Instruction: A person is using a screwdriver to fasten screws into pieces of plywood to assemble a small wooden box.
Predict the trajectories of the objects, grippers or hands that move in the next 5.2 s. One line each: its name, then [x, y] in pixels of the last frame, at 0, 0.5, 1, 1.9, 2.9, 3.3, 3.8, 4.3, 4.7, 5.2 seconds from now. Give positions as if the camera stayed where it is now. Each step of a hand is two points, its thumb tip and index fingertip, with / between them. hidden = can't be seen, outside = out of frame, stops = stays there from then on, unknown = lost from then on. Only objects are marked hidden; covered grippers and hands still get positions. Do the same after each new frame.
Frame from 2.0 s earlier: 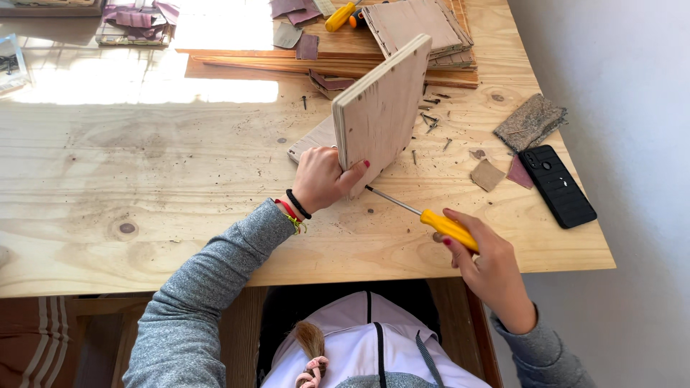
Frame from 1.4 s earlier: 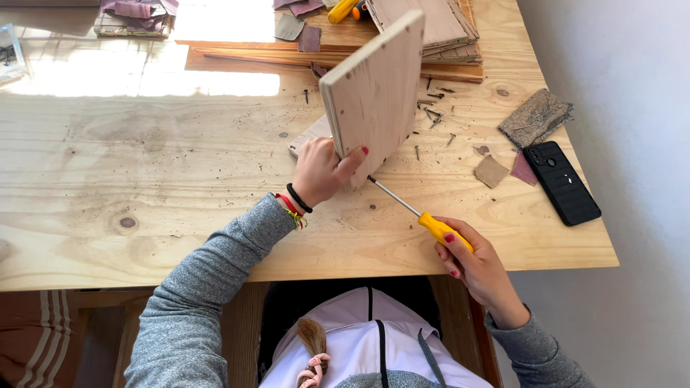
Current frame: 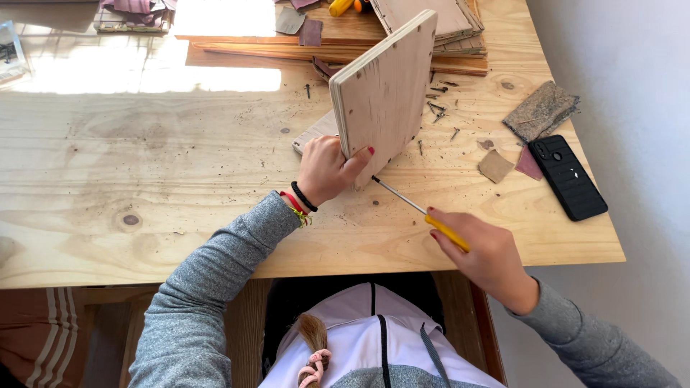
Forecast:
yellow-handled screwdriver: [430, 219] [436, 216] [432, 208] [441, 210] [453, 201] [449, 203] [443, 202] [447, 198] [450, 190] [447, 191]
joined plywood panels: [383, 101] [384, 100] [383, 100] [385, 103] [363, 89] [365, 91] [377, 99] [366, 93] [362, 90] [356, 85]
left hand: [372, 154]/[341, 169] [373, 150]/[345, 169] [376, 149]/[354, 171] [377, 153]/[346, 171] [364, 132]/[347, 154] [367, 135]/[346, 158] [371, 146]/[347, 168] [366, 137]/[347, 161] [363, 134]/[345, 158] [352, 130]/[340, 153]
right hand: [435, 235]/[431, 210] [441, 225]/[437, 204] [441, 225]/[434, 204] [443, 220]/[430, 202] [464, 215]/[455, 194] [461, 214]/[448, 193] [454, 207]/[456, 188] [502, 209]/[504, 207] [506, 189]/[509, 192] [502, 200]/[515, 204]

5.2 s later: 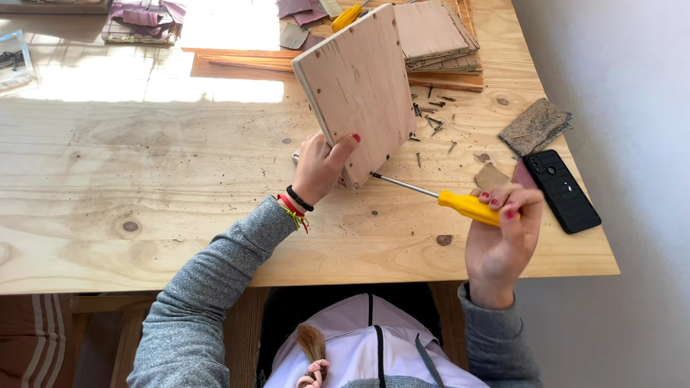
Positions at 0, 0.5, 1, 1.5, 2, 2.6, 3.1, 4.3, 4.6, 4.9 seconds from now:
yellow-handled screwdriver: [446, 198] [446, 182] [394, 181] [391, 187] [465, 124] [482, 202] [440, 212] [432, 216] [433, 215] [436, 211]
joined plywood panels: [358, 96] [358, 97] [360, 98] [359, 96] [358, 98] [347, 106] [357, 119] [361, 125] stops
dark screw: [375, 175] [374, 176] [375, 176] [375, 176] [393, 154] [413, 129] stops
dark screw: [388, 157] [388, 159] [389, 159] [389, 157] [386, 158] [373, 170] [376, 182] stops
dark screw: [413, 138] [412, 137] [414, 138] [415, 138] [414, 137] [402, 151] [404, 162] stops
left hand: [354, 139]/[342, 161] [357, 140]/[344, 163] [359, 140]/[347, 163] [357, 139]/[343, 161] [354, 141]/[343, 161] [334, 143]/[324, 161] [343, 152]/[330, 173] [348, 161]/[341, 175] [347, 163]/[337, 180] [350, 163]/[333, 182]
right hand: [499, 208]/[512, 212] [492, 189]/[515, 165] [374, 182]/[385, 180] [379, 180]/[385, 177] [444, 130]/[460, 102] [493, 205]/[503, 197] [470, 220]/[472, 213] [456, 239]/[461, 229] [456, 242]/[460, 218] [448, 261]/[470, 213]

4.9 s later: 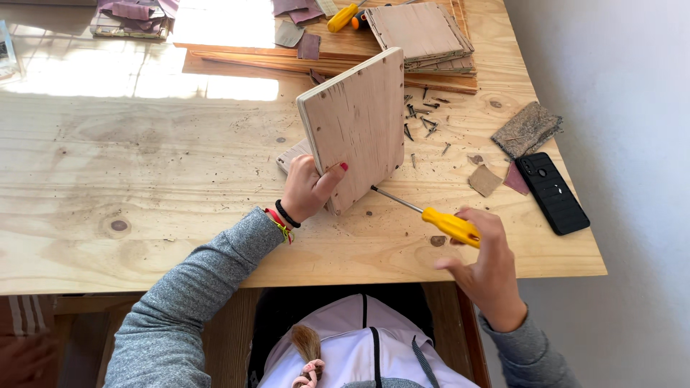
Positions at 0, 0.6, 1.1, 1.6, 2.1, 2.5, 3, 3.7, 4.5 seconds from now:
yellow-handled screwdriver: [430, 214] [430, 220] [448, 201] [430, 217] [434, 215] [430, 217] [437, 214] [441, 210] [496, 210]
left hand: [345, 166]/[328, 184] [338, 155]/[331, 175] [342, 156]/[337, 174] [340, 156]/[333, 175] [341, 160]/[334, 179] [341, 158]/[334, 177] [341, 155]/[335, 175] [338, 156]/[332, 174] [334, 147]/[332, 170]
right hand: [441, 264]/[463, 217] [454, 242]/[456, 227] [487, 207]/[478, 195] [449, 239]/[453, 234] [470, 229]/[466, 212] [453, 240]/[447, 230] [465, 227]/[470, 217] [473, 215]/[477, 202] [471, 210]/[473, 198]

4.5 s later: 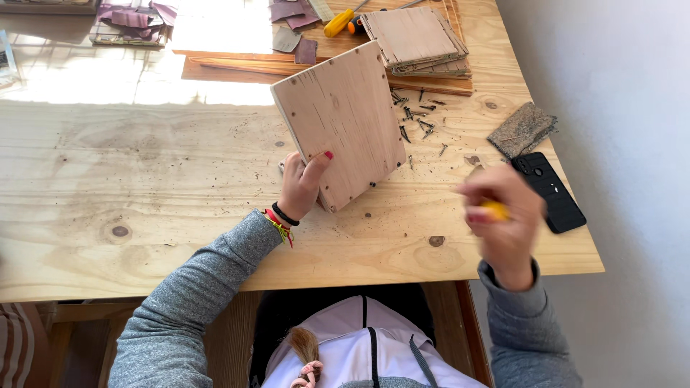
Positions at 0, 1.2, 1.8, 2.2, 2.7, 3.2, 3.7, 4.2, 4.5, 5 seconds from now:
yellow-handled screwdriver: [492, 209] [395, 195] [407, 194] [394, 197] [464, 220] [457, 219] [456, 219] [455, 219] [473, 212] [508, 196]
joined plywood panels: [342, 125] [345, 127] [352, 136] [349, 132] [354, 138] [348, 133] [353, 139] stops
dark screw: [372, 184] [376, 187] [379, 193] [377, 191] [377, 195] hidden hidden hidden [413, 161] hidden
dark screw: [399, 164] hidden hidden hidden hidden hidden hidden hidden [393, 177] [391, 176]
left hand: [331, 149]/[330, 172] [334, 152]/[332, 174] [340, 162]/[336, 179] [340, 162]/[335, 179] [344, 165]/[332, 182] [338, 160]/[328, 180] [345, 163]/[333, 182] [343, 165]/[328, 182] [344, 168]/[326, 185] [338, 168]/[320, 186]
right hand: [468, 209]/[469, 197] [376, 187]/[385, 189] [377, 192]/[389, 191] [380, 191]/[386, 194] [376, 199]/[382, 195] [378, 193]/[384, 195] [374, 195]/[383, 195] [388, 194]/[389, 195] [411, 168]/[415, 166] [521, 168]/[526, 169]

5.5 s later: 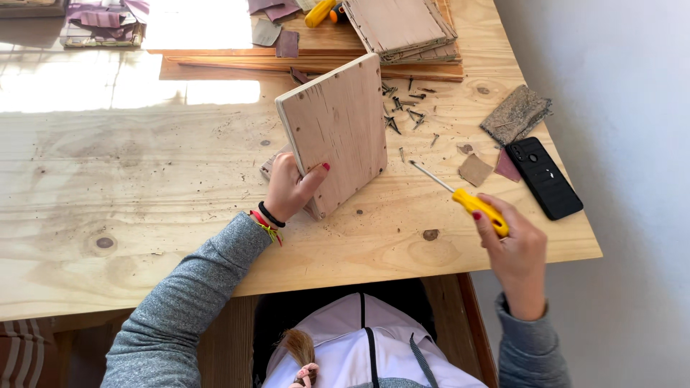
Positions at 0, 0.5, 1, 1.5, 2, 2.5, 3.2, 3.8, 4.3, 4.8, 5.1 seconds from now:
yellow-handled screwdriver: [460, 196] [436, 203] [436, 201] [434, 194] [439, 190] [442, 191] [447, 183] [438, 198] [452, 196] [439, 165] [407, 165]
joined plywood panels: [335, 134] [334, 134] [330, 138] [328, 139] [328, 136] [327, 139] [329, 140] [330, 141] [331, 140] [331, 139] [320, 129]
left hand: [330, 165]/[314, 181] [328, 168]/[327, 173] [326, 184]/[331, 177] [323, 187]/[329, 182] [325, 187]/[329, 181] [325, 182]/[328, 181] [325, 182]/[327, 180] [327, 181]/[328, 178] [326, 180]/[327, 176] [321, 178]/[326, 171] [315, 172]/[317, 164]
right hand: [475, 212]/[481, 197] [453, 217]/[457, 204] [466, 205]/[454, 205] [460, 215]/[445, 202] [451, 203]/[458, 198] [478, 192]/[486, 179] [498, 187]/[487, 176] [452, 215]/[463, 210] [459, 211]/[465, 190] [422, 185]/[426, 182] [390, 169]/[400, 166]

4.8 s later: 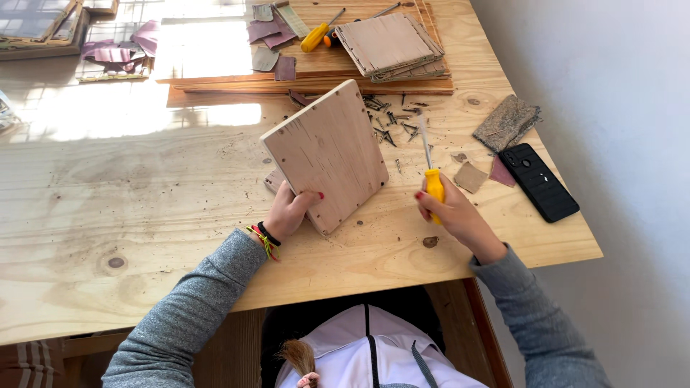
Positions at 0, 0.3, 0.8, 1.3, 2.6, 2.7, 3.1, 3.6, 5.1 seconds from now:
yellow-handled screwdriver: [432, 176] [401, 177] [389, 207] [386, 209] [418, 206] [418, 206] [421, 200] [417, 201] [392, 136]
joined plywood panels: [328, 155] [318, 146] [326, 153] [330, 157] [315, 143] stops
dark screw: [383, 184] hidden hidden hidden [372, 166] stops
right hand: [418, 195]/[421, 193] [385, 181]/[395, 178] [388, 193]/[393, 186] [386, 193]/[392, 186] [422, 216]/[417, 199] [422, 216]/[417, 199] [436, 194]/[439, 193] [425, 229]/[431, 229] [371, 167]/[381, 157]

